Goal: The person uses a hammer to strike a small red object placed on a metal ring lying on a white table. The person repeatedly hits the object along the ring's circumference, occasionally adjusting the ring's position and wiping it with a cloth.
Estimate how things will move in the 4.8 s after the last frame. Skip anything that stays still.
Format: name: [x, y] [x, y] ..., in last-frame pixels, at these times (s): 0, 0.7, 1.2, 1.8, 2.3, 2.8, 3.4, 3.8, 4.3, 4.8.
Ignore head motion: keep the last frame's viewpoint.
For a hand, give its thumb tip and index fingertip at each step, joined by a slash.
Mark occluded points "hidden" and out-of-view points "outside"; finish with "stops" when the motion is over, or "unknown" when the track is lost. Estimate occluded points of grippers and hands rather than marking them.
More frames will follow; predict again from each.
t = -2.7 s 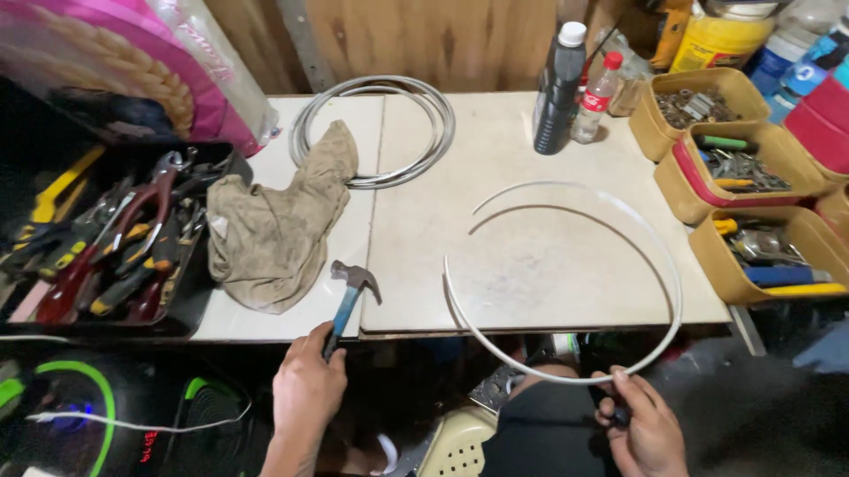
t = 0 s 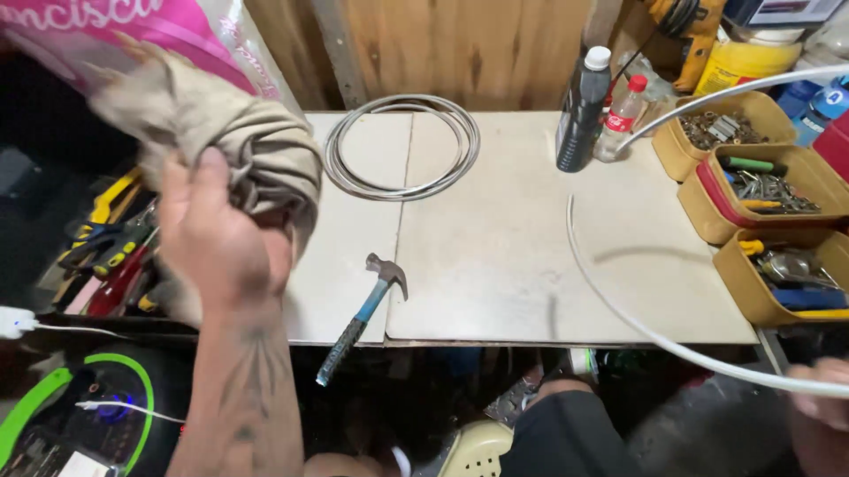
open silver and gold metal ring: [743, 232] [522, 271] [515, 270] [515, 268] [516, 268] [515, 263] [520, 265] [514, 253] [513, 243] [513, 243]
stubby red and black screwdriver: hidden hidden hidden hidden hidden hidden hidden [547, 304] [523, 301] [516, 299]
beige cloth rag: [225, 146] [273, 253] stops
left hand: [216, 153]/[204, 122] [367, 345]/[360, 315] [367, 346]/[359, 315] [474, 356]/[479, 343] [482, 352]/[483, 351] [478, 347]/[479, 346] [490, 339]/[489, 332] [466, 318]/[461, 314] [380, 324]/[364, 302] [370, 343]/[362, 316]
right hand: outside [584, 345]/[572, 344] [545, 360]/[543, 343] [525, 362]/[526, 350] [527, 360]/[528, 353] [528, 357]/[531, 354] [537, 353]/[536, 345] [532, 322]/[536, 284] [515, 310]/[531, 283] [512, 312]/[517, 280]

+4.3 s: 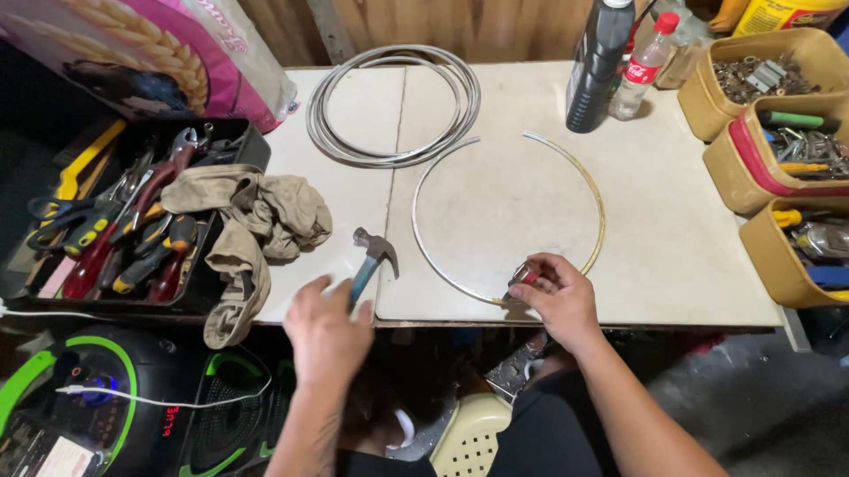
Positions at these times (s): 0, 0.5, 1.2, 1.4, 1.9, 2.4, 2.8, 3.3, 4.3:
claw hammer with blue handle: [356, 291] [359, 302] [463, 320] [458, 321] [368, 313] [363, 316] [364, 315] [363, 316] [405, 304]
stubby red and black screwdriver: [521, 280] [512, 278] [504, 288] [501, 288] [506, 279] [506, 278] [509, 274] [506, 275] [517, 265]
left hand: [367, 306]/[348, 283] [356, 326]/[347, 298] [458, 356]/[454, 316] [452, 350]/[448, 316] [372, 333]/[360, 309] [367, 336]/[355, 313] [367, 336]/[355, 312] [367, 336]/[356, 313] [409, 325]/[400, 298]
right hand: [512, 290]/[531, 260] [508, 292]/[515, 258] [499, 303]/[500, 288] [500, 306]/[496, 279] [506, 278]/[500, 267] [507, 283]/[503, 265] [511, 283]/[510, 258] [507, 287]/[506, 260] [517, 266]/[518, 250]

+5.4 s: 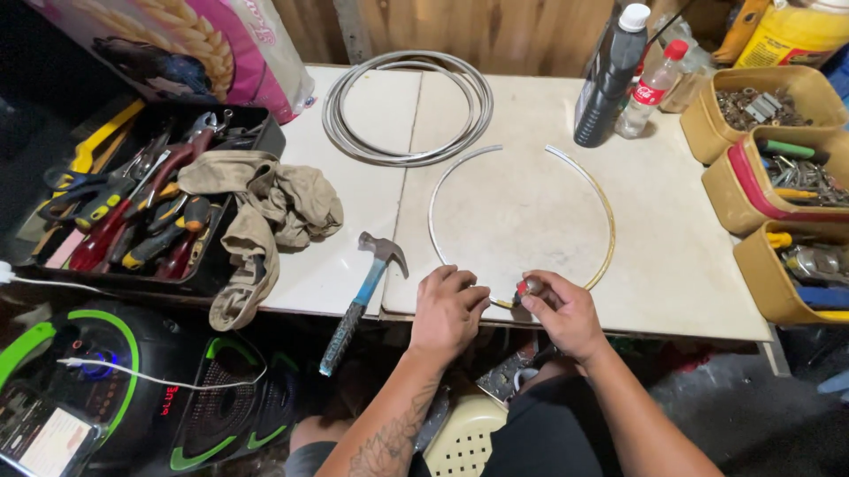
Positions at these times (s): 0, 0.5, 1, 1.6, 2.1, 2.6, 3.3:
stubby red and black screwdriver: [525, 290] [526, 291] [524, 291] [543, 277] [602, 277] [616, 305] [582, 311]
left hand: [490, 302]/[488, 294] [489, 299]/[486, 293] [488, 300]/[486, 293] [494, 297]/[491, 298] [484, 274]/[485, 261] [489, 271]/[495, 260] [432, 419]/[444, 403]
right hand: [523, 300]/[526, 276] [522, 302]/[527, 277] [526, 299]/[529, 276] [547, 286]/[547, 266] [608, 277]/[615, 262] [611, 303]/[618, 290] [573, 313]/[571, 300]

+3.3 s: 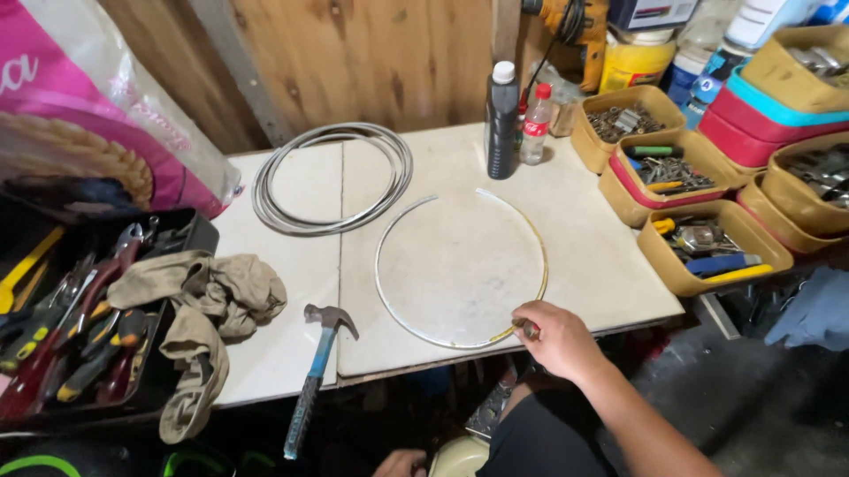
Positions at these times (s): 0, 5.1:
stubby red and black screwdriver: [524, 327] [501, 333]
right hand: [517, 331]/[513, 319] [499, 334]/[491, 329]

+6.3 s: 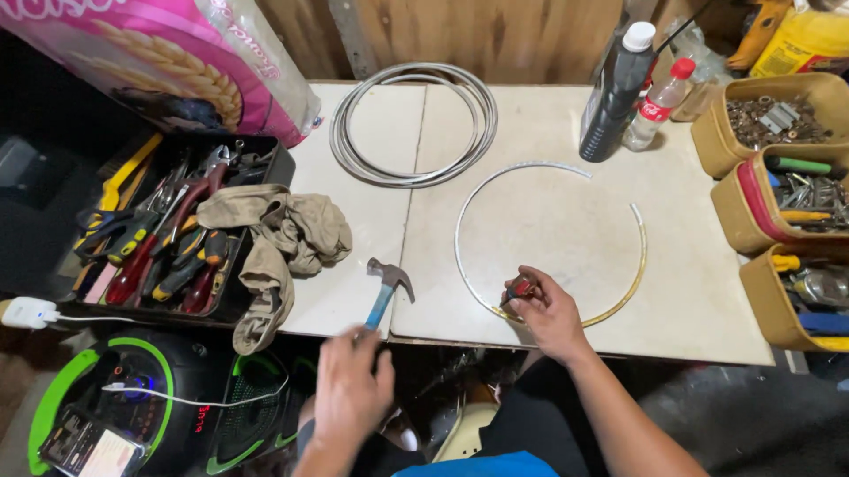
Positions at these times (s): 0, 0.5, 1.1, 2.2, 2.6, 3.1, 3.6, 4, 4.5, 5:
claw hammer with blue handle: [374, 321] [445, 322] [470, 327] [491, 337] [399, 328] [389, 330] [393, 327] stops
stubby red and black screwdriver: [516, 289] [543, 278] [539, 277] [539, 273] [531, 276] [519, 286] [520, 292] [522, 293] [516, 290] [515, 290]
left hand: [387, 356]/[378, 332] [449, 345]/[442, 313] [464, 353]/[459, 319] [478, 363]/[481, 328] [401, 345]/[396, 317] [389, 346]/[384, 318] [392, 347]/[385, 320] stops
right hand: [514, 303]/[521, 272] [538, 286]/[551, 265] [536, 285]/[547, 266] [534, 282]/[544, 265] [526, 286]/[538, 265] [514, 296]/[521, 270] [517, 305]/[519, 275] [518, 303]/[524, 277] [509, 302]/[520, 281] [509, 304]/[518, 282]

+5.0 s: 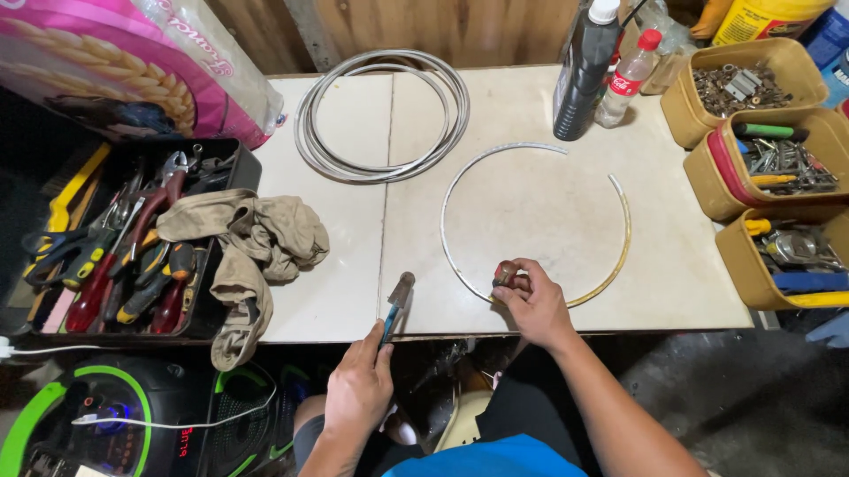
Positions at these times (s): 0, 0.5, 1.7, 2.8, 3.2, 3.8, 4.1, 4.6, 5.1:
claw hammer with blue handle: [386, 331] [418, 310] [468, 302] [440, 315] stops
stubby red and black screwdriver: [503, 277] [503, 280] [500, 285] [501, 269] [517, 287] [509, 291] [512, 277] [503, 289] [507, 277]
left hand: [388, 349]/[380, 321] [420, 332]/[416, 296] [463, 335]/[463, 295] [441, 341]/[436, 309] stops
right hand: [498, 291]/[505, 268] [497, 296]/[505, 272] [494, 302]/[501, 283] [495, 284]/[501, 275] [508, 301]/[515, 285] [504, 303]/[508, 286] [503, 292]/[507, 277] [501, 303]/[505, 292] [499, 297]/[503, 285]

